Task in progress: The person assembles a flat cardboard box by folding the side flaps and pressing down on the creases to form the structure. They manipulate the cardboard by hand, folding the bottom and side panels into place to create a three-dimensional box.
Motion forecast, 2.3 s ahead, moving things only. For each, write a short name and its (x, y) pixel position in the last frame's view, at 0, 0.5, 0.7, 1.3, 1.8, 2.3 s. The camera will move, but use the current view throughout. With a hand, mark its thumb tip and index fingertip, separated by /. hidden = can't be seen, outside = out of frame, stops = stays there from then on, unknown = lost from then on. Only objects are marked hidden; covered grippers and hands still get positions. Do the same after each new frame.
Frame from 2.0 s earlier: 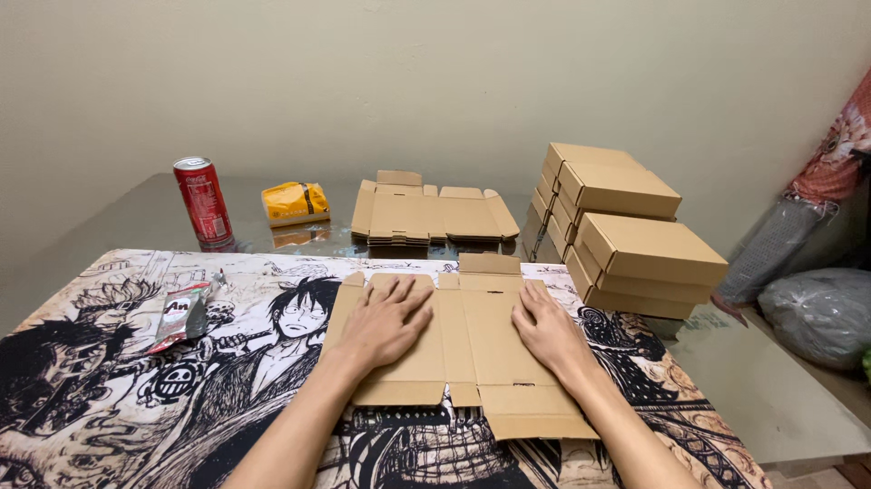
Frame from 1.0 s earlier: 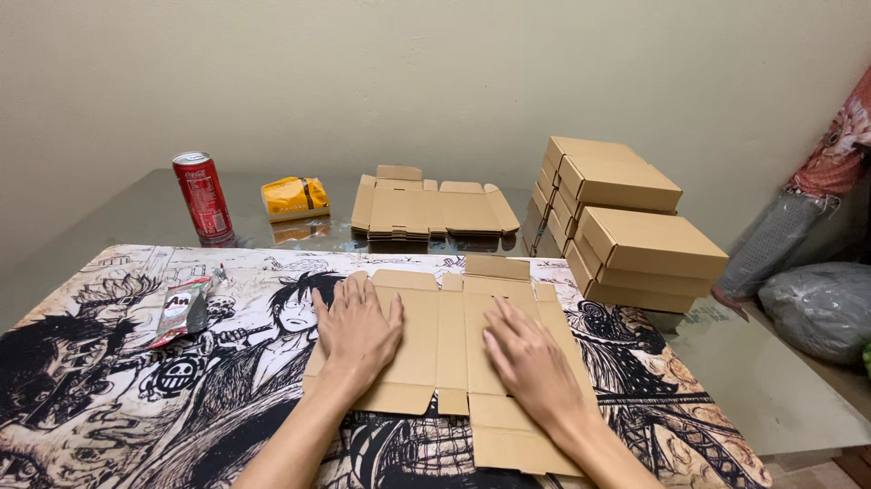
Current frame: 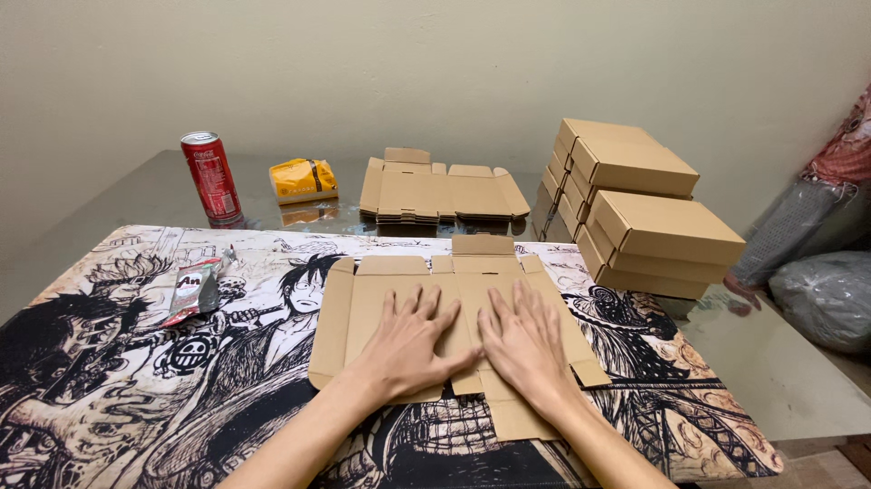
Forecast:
left hand: (477, 360)/(459, 312) (495, 398)/(458, 312) (497, 396)/(461, 311) (496, 396)/(462, 311) (529, 406)/(496, 319) (530, 407)/(497, 321)
right hand: (480, 318)/(495, 296) (512, 325)/(530, 306) (506, 331)/(529, 306) (502, 310)/(522, 291) (512, 306)/(521, 290) (510, 308)/(519, 289)

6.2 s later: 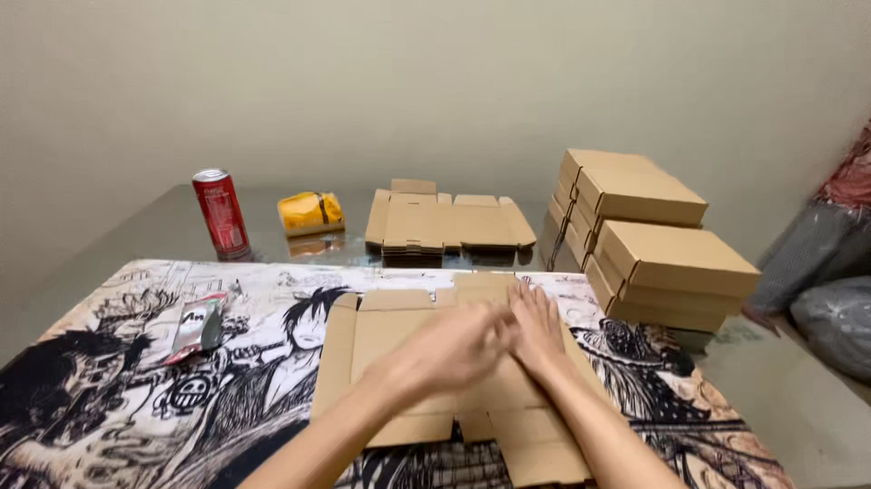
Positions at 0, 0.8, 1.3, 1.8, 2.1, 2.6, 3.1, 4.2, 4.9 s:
flat brown cardboard box blank: (460, 364) (458, 346) stops
left hand: (518, 345)/(516, 353) (477, 306)/(469, 286) (474, 307)/(468, 298) (472, 306)/(466, 309) (470, 313)/(467, 307) (468, 315)/(460, 296) (462, 312)/(459, 296) (419, 310)/(410, 294) (420, 310)/(411, 294)
right hand: (496, 304)/(513, 285) (492, 298)/(496, 286) stops

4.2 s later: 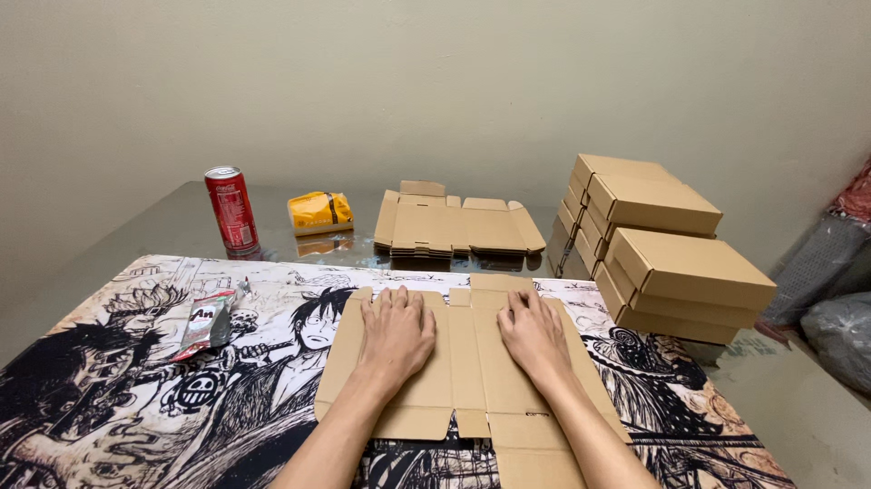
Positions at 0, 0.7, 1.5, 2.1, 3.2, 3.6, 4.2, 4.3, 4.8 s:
flat brown cardboard box blank: (465, 359) (467, 359) (466, 359) (465, 359) (467, 365) (467, 366) (466, 369) (465, 368) (474, 344)
left hand: (430, 318)/(421, 301) (431, 318)/(421, 302) (431, 317)/(421, 300) (431, 318)/(421, 301) (347, 361)/(348, 339) (301, 377)/(346, 337) (335, 375)/(356, 348) (334, 375)/(356, 346) (334, 371)/(353, 336)
right hand: (506, 314)/(510, 300) (507, 315)/(509, 302) (507, 317)/(514, 302) (505, 317)/(513, 305) (588, 356)/(587, 351) (602, 376)/(590, 363) (598, 376)/(583, 353) (597, 379)/(582, 354) (632, 371)/(618, 348)

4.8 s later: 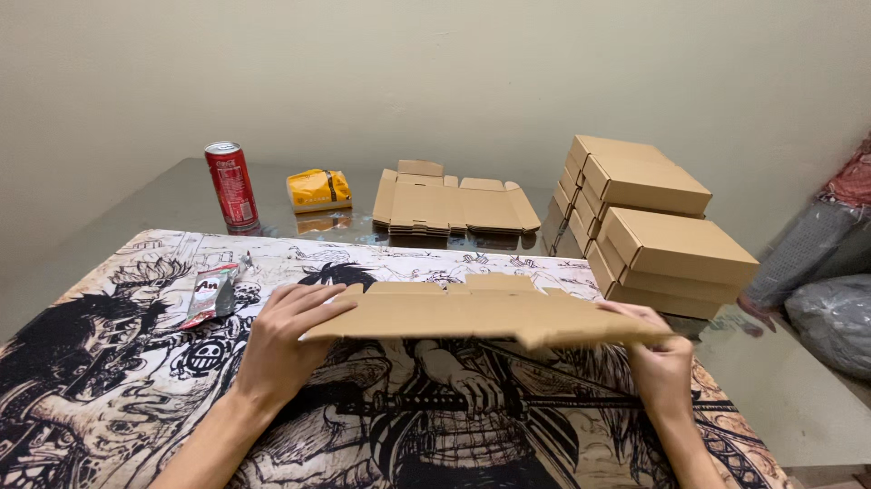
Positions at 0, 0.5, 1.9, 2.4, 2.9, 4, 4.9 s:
flat brown cardboard box blank: (470, 311) (476, 324) (446, 325) (448, 325) (448, 325) (437, 318) (437, 319)
left hand: (335, 341)/(353, 307) (348, 344)/(349, 317) (366, 398)/(385, 380) unknown
right hand: (619, 342)/(606, 321) (610, 326)/(601, 307) (537, 373)/(538, 338) (539, 373)/(540, 339) (539, 373)/(539, 339) (559, 362)/(558, 358) (564, 358)/(563, 364)

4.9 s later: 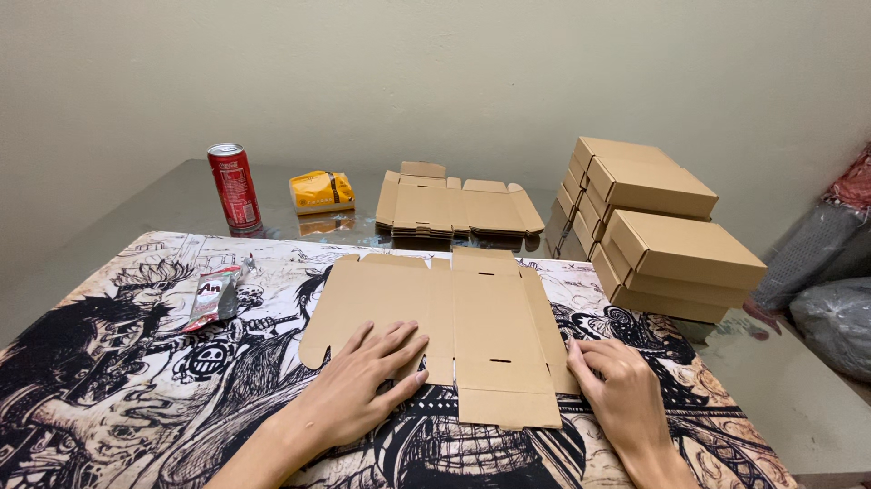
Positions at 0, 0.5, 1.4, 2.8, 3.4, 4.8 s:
flat brown cardboard box blank: (442, 321) (453, 321) (428, 316) (440, 321) (445, 324) (460, 321)
left hand: (425, 386)/(431, 343) (427, 392)/(440, 352) (443, 414)/(453, 367) (458, 428)/(473, 403) (456, 425)/(480, 399) (459, 420)/(475, 381)
right hand: (570, 360)/(569, 366) (575, 363)/(573, 363) (525, 386)/(516, 362) (482, 397)/(472, 378) (498, 399)/(492, 367) (491, 392)/(473, 363)

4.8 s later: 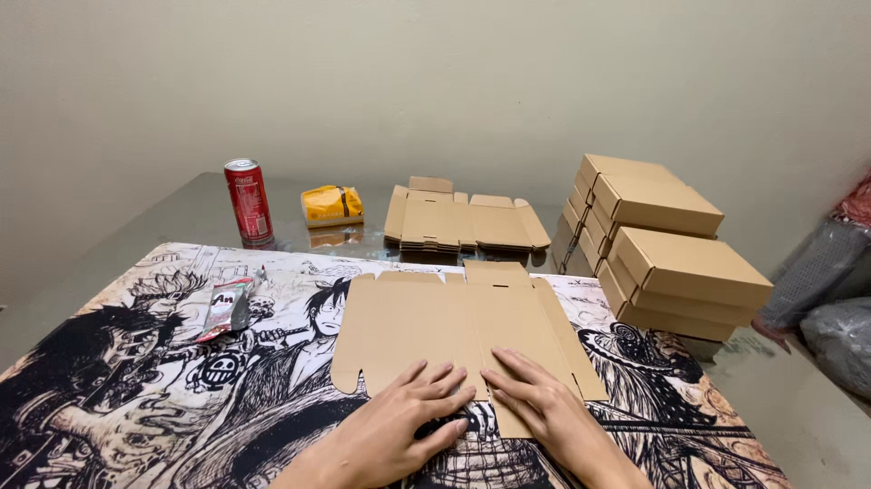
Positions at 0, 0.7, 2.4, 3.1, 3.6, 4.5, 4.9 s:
right hand: (498, 407)/(480, 378) (501, 408)/(483, 378) (482, 406)/(466, 375) (481, 403)/(468, 369) (464, 413)/(459, 368) (466, 410)/(453, 370) (466, 411)/(453, 372)

